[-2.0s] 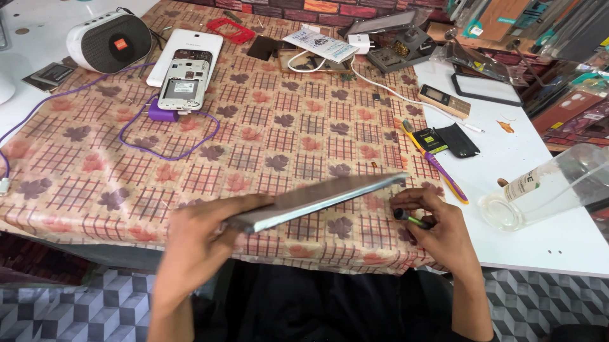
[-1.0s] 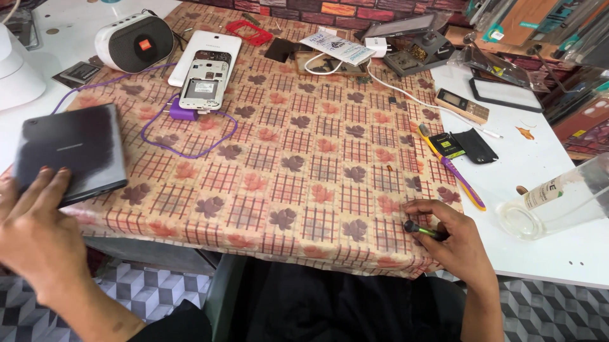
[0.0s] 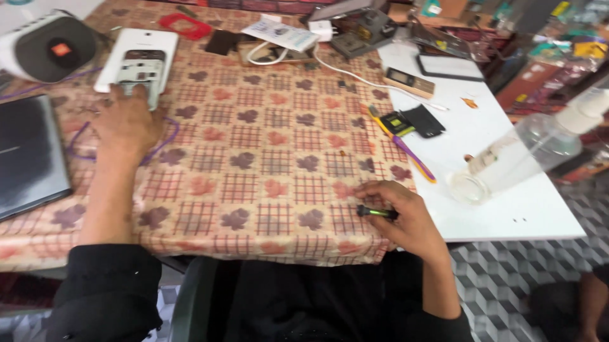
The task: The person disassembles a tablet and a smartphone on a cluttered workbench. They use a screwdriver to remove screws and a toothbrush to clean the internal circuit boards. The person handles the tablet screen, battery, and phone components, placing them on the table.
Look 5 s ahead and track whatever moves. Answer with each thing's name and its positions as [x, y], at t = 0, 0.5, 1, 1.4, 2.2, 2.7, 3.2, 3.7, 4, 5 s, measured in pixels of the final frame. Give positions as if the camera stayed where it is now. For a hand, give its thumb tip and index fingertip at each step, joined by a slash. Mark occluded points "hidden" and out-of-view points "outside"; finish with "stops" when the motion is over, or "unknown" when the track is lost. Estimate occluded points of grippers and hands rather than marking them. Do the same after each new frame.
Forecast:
green and black screwdriver: [377, 213] [372, 213] [362, 200] [357, 200] [364, 182] [380, 179] [419, 197] [393, 199] [380, 194] [378, 190]
smartphone body with screen: [139, 80] [202, 95] [288, 182] [288, 189] [312, 201] [313, 213] [312, 211] [313, 213] [313, 213] [307, 212]
white phone midframe: [140, 77] [204, 95] [294, 180] [295, 187] [317, 201] [319, 212] [320, 210] [319, 212] [318, 212] [310, 211]
left hand: [172, 99]/[140, 75] [170, 118]/[177, 98] [261, 213]/[270, 184] [280, 225]/[271, 194] [282, 237]/[294, 207] [305, 238]/[291, 219] [309, 241]/[300, 200] [309, 239]/[305, 206] [304, 242]/[309, 217] [330, 247]/[335, 224]
right hand: [371, 221]/[364, 194] [368, 221]/[360, 193] [359, 210]/[357, 192] [370, 217]/[353, 189] [353, 190]/[393, 153] [364, 189]/[408, 154] [397, 200]/[456, 188] [374, 210]/[419, 183] [367, 208]/[396, 174] [378, 203]/[395, 171]

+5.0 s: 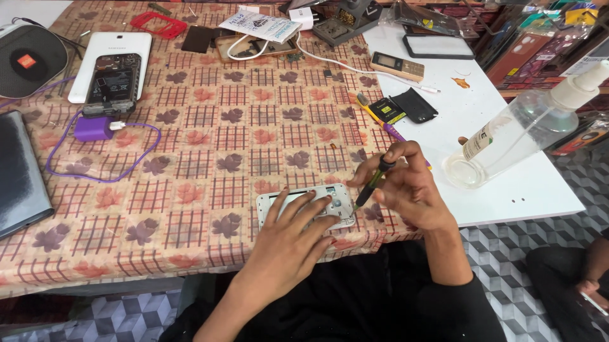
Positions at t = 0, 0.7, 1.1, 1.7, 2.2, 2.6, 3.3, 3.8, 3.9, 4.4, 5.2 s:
left hand: [329, 242]/[332, 218] [333, 230]/[338, 211] [328, 230]/[338, 210] [328, 229]/[336, 210] [337, 213]/[341, 204] [337, 215]/[338, 204] [336, 217]/[341, 206] [336, 214]/[340, 206] [335, 213]/[341, 204] [340, 217]/[342, 202] [339, 215]/[344, 204]
right hand: [374, 194]/[389, 160] [368, 189]/[381, 156] [367, 188]/[390, 155] [372, 194]/[389, 154] [373, 185]/[396, 148] [374, 186]/[398, 150] [374, 189]/[398, 154] [366, 196]/[383, 157] [364, 197]/[386, 157] [368, 191]/[387, 151] [363, 200]/[393, 159]

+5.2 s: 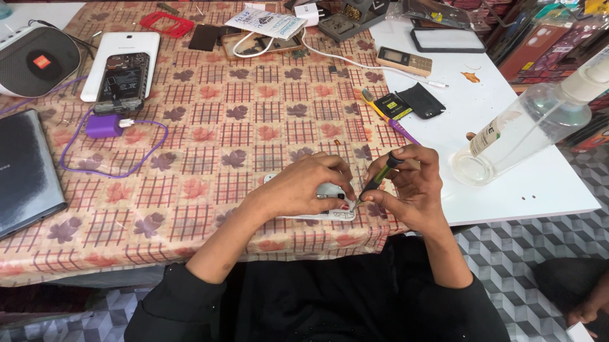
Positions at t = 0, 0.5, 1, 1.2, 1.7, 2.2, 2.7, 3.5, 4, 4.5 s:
green and black screwdriver: [379, 177] [381, 175] [386, 170] [382, 170] [410, 144] [405, 145] [344, 173] [362, 136] [374, 112] [356, 133]
smartphone body with screen: [308, 199] [308, 200] [310, 199] [310, 199] [294, 176] [292, 147] [299, 157] [318, 163] [319, 162] [313, 161]
white phone midframe: [310, 199] [310, 200] [311, 199] [312, 199] [296, 176] [293, 149] [300, 150] [321, 154] [322, 154] [315, 150]
left hand: [343, 212]/[349, 201] [341, 209]/[349, 202] [341, 214]/[349, 207] [342, 216]/[348, 207] [334, 202]/[347, 160] [309, 159]/[324, 147] [306, 129]/[293, 100] [329, 156]/[320, 96] [320, 162]/[328, 105] [320, 150]/[317, 100]
right hand: [367, 196]/[397, 155] [377, 186]/[400, 151] [377, 183]/[406, 143] [374, 186]/[402, 145] [398, 151]/[441, 112] [392, 154]/[437, 116] [339, 180]/[334, 167] [354, 148]/[364, 137] [361, 118]/[353, 113] [326, 156]/[342, 116]

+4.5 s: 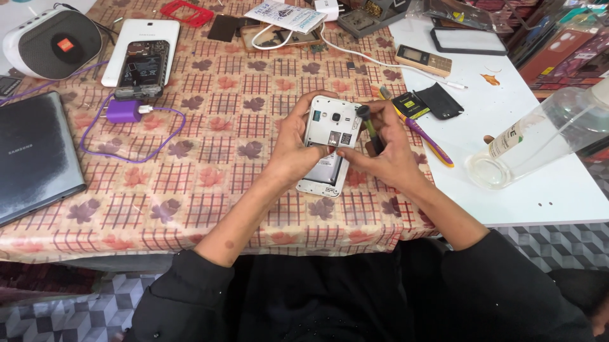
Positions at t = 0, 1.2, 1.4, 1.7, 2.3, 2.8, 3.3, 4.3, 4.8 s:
green and black screwdriver: [371, 131] [383, 119] [414, 104] [430, 109] [420, 111] [393, 113] [359, 184] [414, 110] [384, 118]
smartphone body with screen: [326, 157] [327, 150] [325, 150] [321, 152] [332, 169] [335, 173] [325, 164] [303, 138] [303, 138]
white phone midframe: [329, 145] [345, 139] [376, 122] [389, 107] [381, 98] [339, 103] [334, 98] stops
blue phone circuit board: hidden [315, 118] [314, 127] [314, 130] [334, 144] [332, 128] [331, 149] [346, 190] [346, 190]
left hand: [334, 146]/[333, 96] [308, 110]/[302, 103] [313, 128]/[301, 99] [307, 137]/[295, 122] [332, 158]/[324, 131] [330, 142]/[320, 112] [321, 143]/[314, 125] [338, 180]/[350, 164] [333, 168]/[329, 151]
right hand: [340, 153]/[358, 113] [364, 130]/[368, 91] [394, 104]/[396, 82] [414, 106]/[430, 77] [404, 98]/[408, 95] [375, 130]/[374, 105] [357, 208]/[345, 193] [409, 125]/[407, 100] [393, 116]/[389, 110]

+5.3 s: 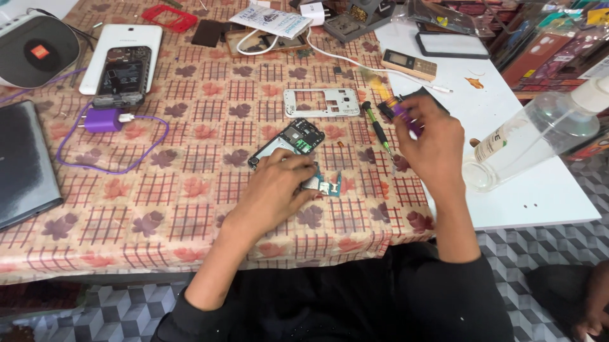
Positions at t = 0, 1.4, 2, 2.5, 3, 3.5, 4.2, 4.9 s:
blue phone circuit board: [325, 185] [313, 195] [310, 191] stops
yellow and purple toothbrush: [400, 112] [351, 179] [355, 175] [353, 183] [345, 179] [358, 191] [337, 186] [360, 185]
left hand: [316, 197]/[313, 173] [299, 205]/[300, 187] [297, 206]/[315, 168] [298, 207]/[313, 167] [290, 212]/[313, 171] [294, 208]/[316, 169] [285, 189]/[313, 175] [294, 201]/[314, 171]
right hand: [400, 122]/[404, 111] [382, 190]/[366, 177] [377, 186]/[371, 176] [373, 187]/[368, 179] [364, 189]/[361, 181] [374, 198]/[375, 189] [358, 192]/[351, 183] [381, 189]/[378, 180]

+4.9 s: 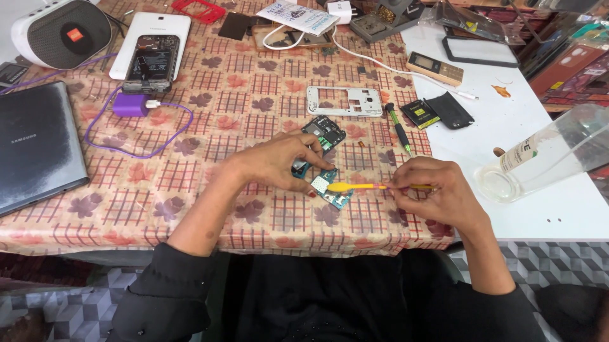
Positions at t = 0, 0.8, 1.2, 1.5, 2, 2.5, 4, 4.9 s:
yellow and purple toothbrush: [383, 186] [376, 179] [385, 187] [372, 184] [379, 198] [392, 176] [397, 179] [396, 162]
right hand: [397, 193]/[395, 184] [387, 188]/[386, 178] [397, 195]/[396, 187] [388, 186]/[382, 177] [395, 181]/[376, 173] [400, 184]/[381, 177] [394, 183]/[389, 181] [384, 176]/[371, 166]

